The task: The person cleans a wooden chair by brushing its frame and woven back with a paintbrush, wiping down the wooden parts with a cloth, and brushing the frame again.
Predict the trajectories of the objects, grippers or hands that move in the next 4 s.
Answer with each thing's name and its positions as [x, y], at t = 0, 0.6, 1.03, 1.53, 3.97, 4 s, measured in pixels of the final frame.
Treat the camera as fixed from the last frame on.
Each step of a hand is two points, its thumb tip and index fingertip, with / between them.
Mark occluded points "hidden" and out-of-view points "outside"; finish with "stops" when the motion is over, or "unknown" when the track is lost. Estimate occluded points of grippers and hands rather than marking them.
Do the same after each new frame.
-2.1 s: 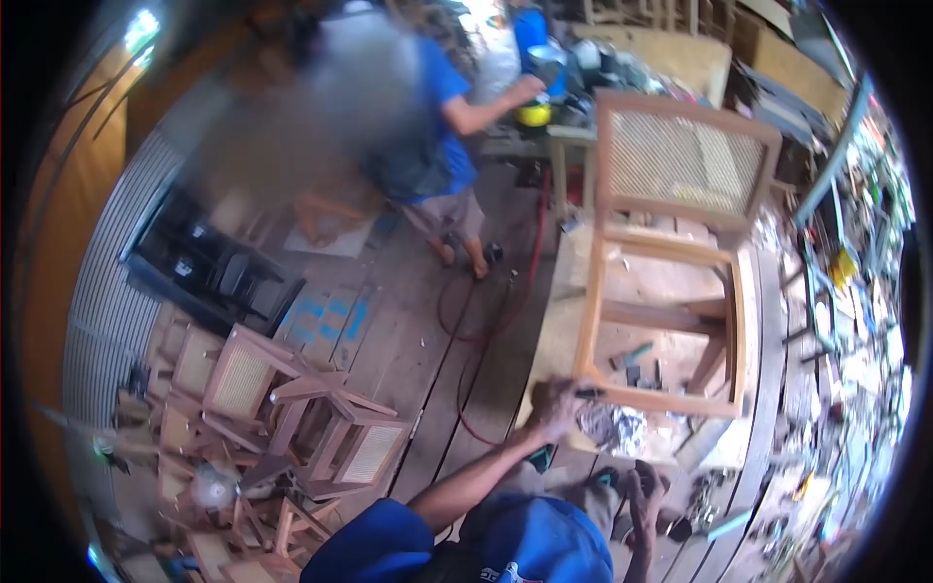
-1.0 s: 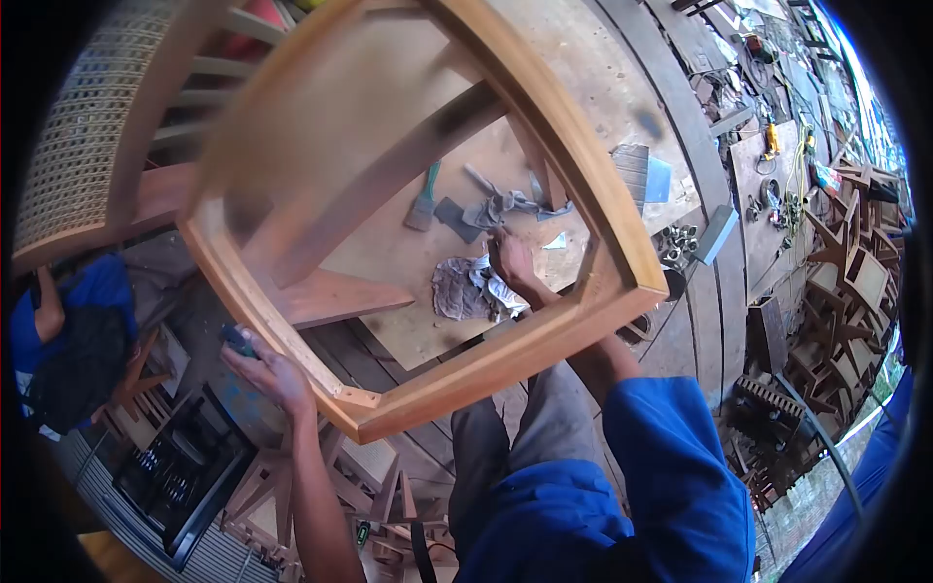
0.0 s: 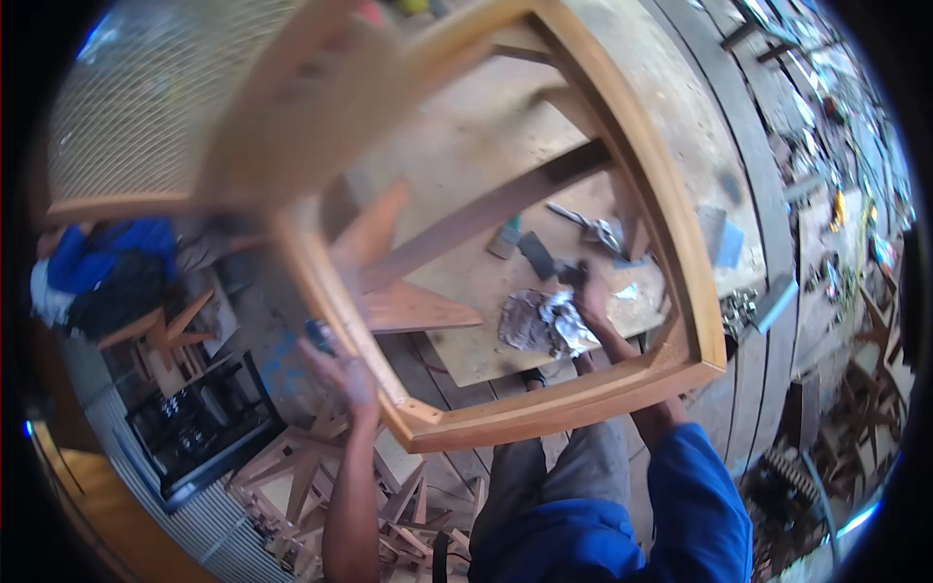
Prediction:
small gray cloth: [573, 273] [613, 389] [622, 429] [655, 408] [650, 507] [657, 499]
left hand: [325, 330]/[303, 333] [327, 335]/[313, 327] [326, 336]/[315, 332] [314, 319]/[296, 318] [353, 298]/[329, 291] [342, 309]/[322, 303]
right hand: [575, 272]/[576, 265] [610, 386]/[612, 376] [616, 458]/[626, 434] [658, 414]/[659, 406] [661, 519]/[652, 516] [665, 514]/[662, 509]

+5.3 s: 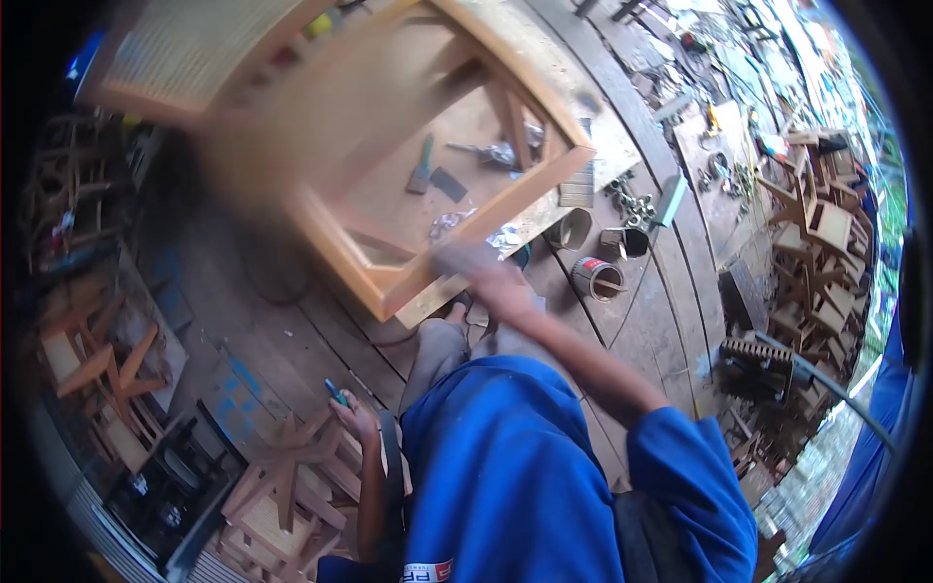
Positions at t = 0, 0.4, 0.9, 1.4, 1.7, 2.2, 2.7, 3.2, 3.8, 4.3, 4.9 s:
green-handled paintbrush: [337, 394] [350, 410] [388, 431] [419, 440] [417, 436] [414, 430] [410, 425] [422, 437] hidden hidden [396, 417]
small gray cloth: [449, 258] [371, 314] [354, 302] [294, 215] [248, 152] [264, 184] [360, 302] [323, 60] [382, 14] [329, 46] [447, 1]
left hand: [345, 392]/[341, 396] [363, 413]/[360, 417] [397, 431]/[399, 435] [429, 437]/[432, 441] [429, 433]/[432, 437] [425, 427]/[430, 431] [421, 423]/[423, 427] [435, 436]/[437, 441] unknown
right hand: [470, 284]/[444, 252] [395, 329]/[367, 326] [385, 309]/[358, 314] [307, 212]/[290, 215] [257, 162]/[246, 162] [272, 188]/[260, 188] [389, 310]/[362, 308] [338, 62]/[316, 59] [397, 20]/[375, 11] [333, 50]/[326, 51] [447, 10]/[441, 1]

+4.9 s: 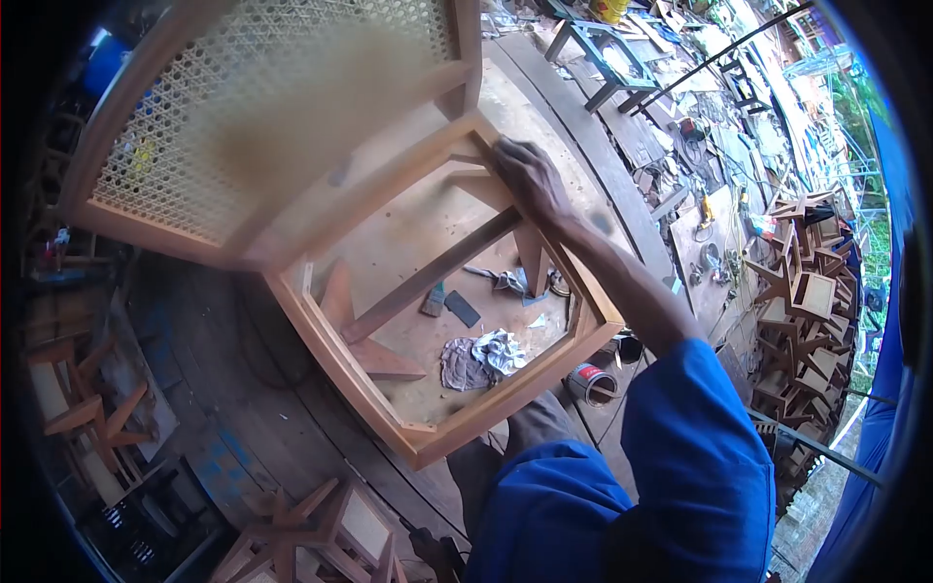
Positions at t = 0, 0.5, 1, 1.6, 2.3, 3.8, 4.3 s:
green-handled paintbrush: [410, 528] [394, 514] [383, 512] [373, 507] [392, 517] [428, 538] [439, 536]
small gray cloth: [500, 150] [604, 290] [548, 199] [620, 298] hidden [309, 232] [304, 325]
left hand: [422, 530]/[423, 534] [410, 521]/[410, 525] [400, 519]/[399, 521] [394, 509]/[377, 506] [406, 521]/[405, 524] [449, 539]/[446, 541] [455, 538]/[453, 542]
right hand: [499, 162]/[493, 148] [605, 318]/[598, 291] [552, 219]/[541, 202] [621, 318]/[616, 290] [513, 160]/[512, 154] [310, 251]/[304, 244] [314, 334]/[295, 329]

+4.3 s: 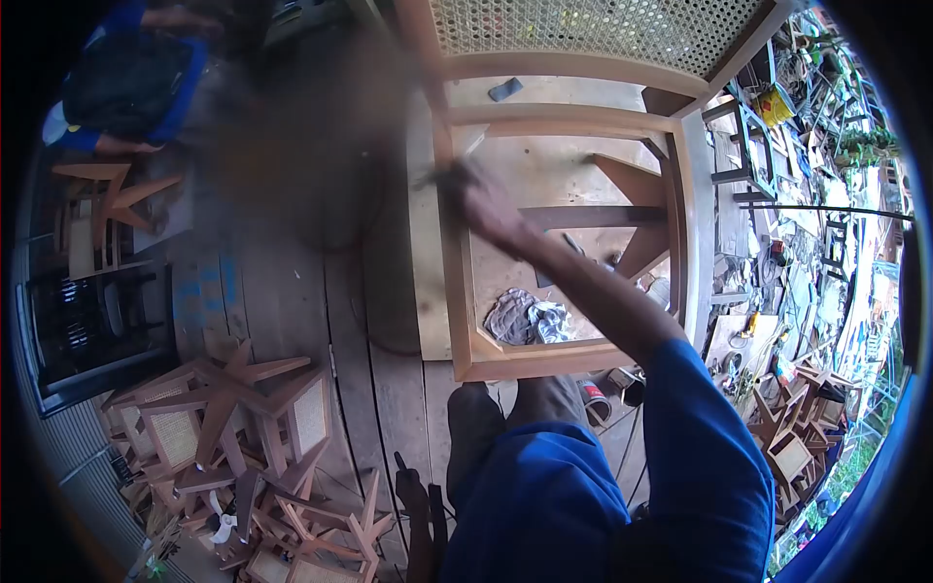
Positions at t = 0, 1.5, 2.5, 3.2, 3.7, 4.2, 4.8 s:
green-handled paintbrush: [401, 463] [401, 391] [471, 241] [511, 128] [445, 112] [444, 148] [486, 130]
small gray cloth: [452, 181] [438, 376] [354, 443] [379, 477] [384, 475] [384, 468] [383, 466]
left hand: [416, 473]/[411, 476] [401, 412]/[424, 396] [366, 447]/[361, 437] [397, 474]/[393, 469] [399, 473]/[396, 468] stops
right hand: [457, 195]/[439, 179] [426, 384]/[414, 364] [503, 257]/[490, 245] [494, 175]/[491, 158] [455, 153]/[445, 137] [467, 181]/[459, 163] [506, 153]/[487, 138]

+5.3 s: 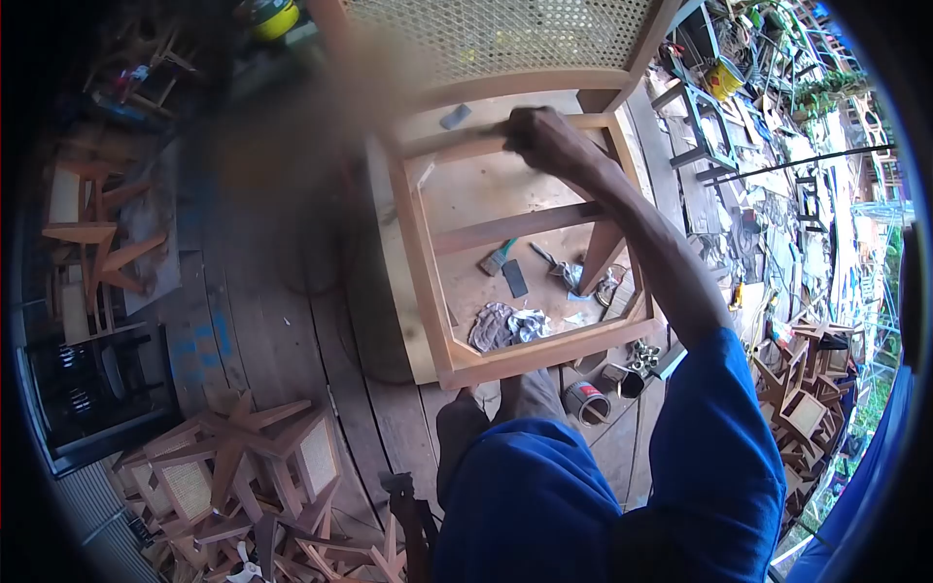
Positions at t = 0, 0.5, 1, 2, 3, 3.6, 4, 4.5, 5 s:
green-handled paintbrush: [493, 131] [479, 117] [552, 121] [455, 132] [614, 134] [676, 129] [685, 219] [716, 298] [678, 165]
small gray cloth: [397, 484] [393, 477] [395, 480] [394, 473] [409, 486] [384, 465] [393, 461] [383, 438] [380, 440]
left hand: [408, 481]/[405, 477] [407, 478]/[403, 475] [406, 474]/[401, 470] [407, 473]/[402, 469] [408, 467]/[405, 464] [402, 460]/[398, 456] [401, 454]/[397, 450] [394, 442]/[390, 439] [396, 448]/[391, 443]
right hand: [509, 141]/[501, 132] [497, 115]/[491, 110] [570, 117]/[561, 108] [463, 131]/[467, 132] [640, 122]/[635, 128] [677, 130]/[674, 135] [703, 218]/[697, 219] [723, 314]/[720, 307] [679, 183]/[675, 167]

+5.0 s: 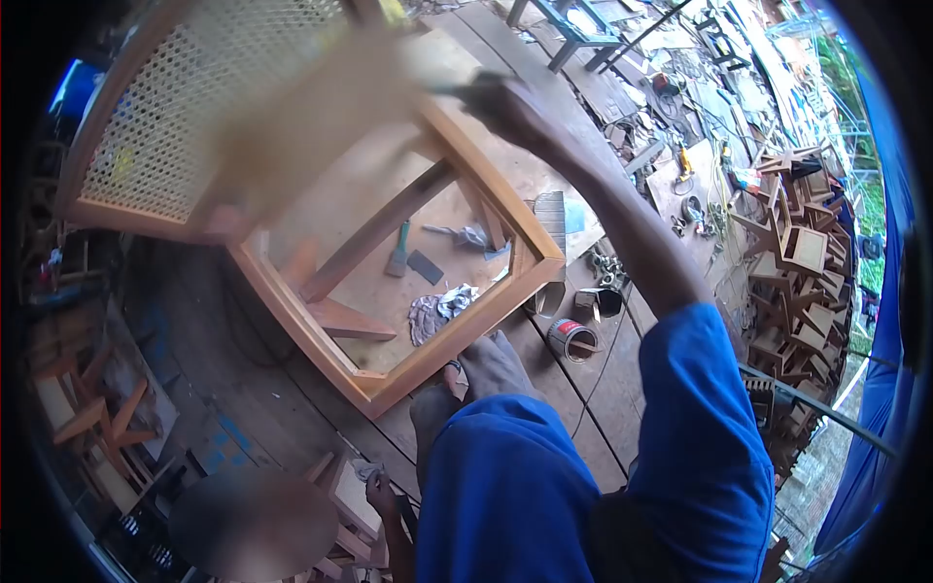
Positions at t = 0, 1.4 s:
green-handled paintbrush: [455, 90] [220, 247]
small gray cloth: [367, 472] [414, 494]
left hand: [383, 474]/[380, 471] [422, 493]/[419, 488]
right hand: [467, 108]/[453, 95] [219, 250]/[226, 247]

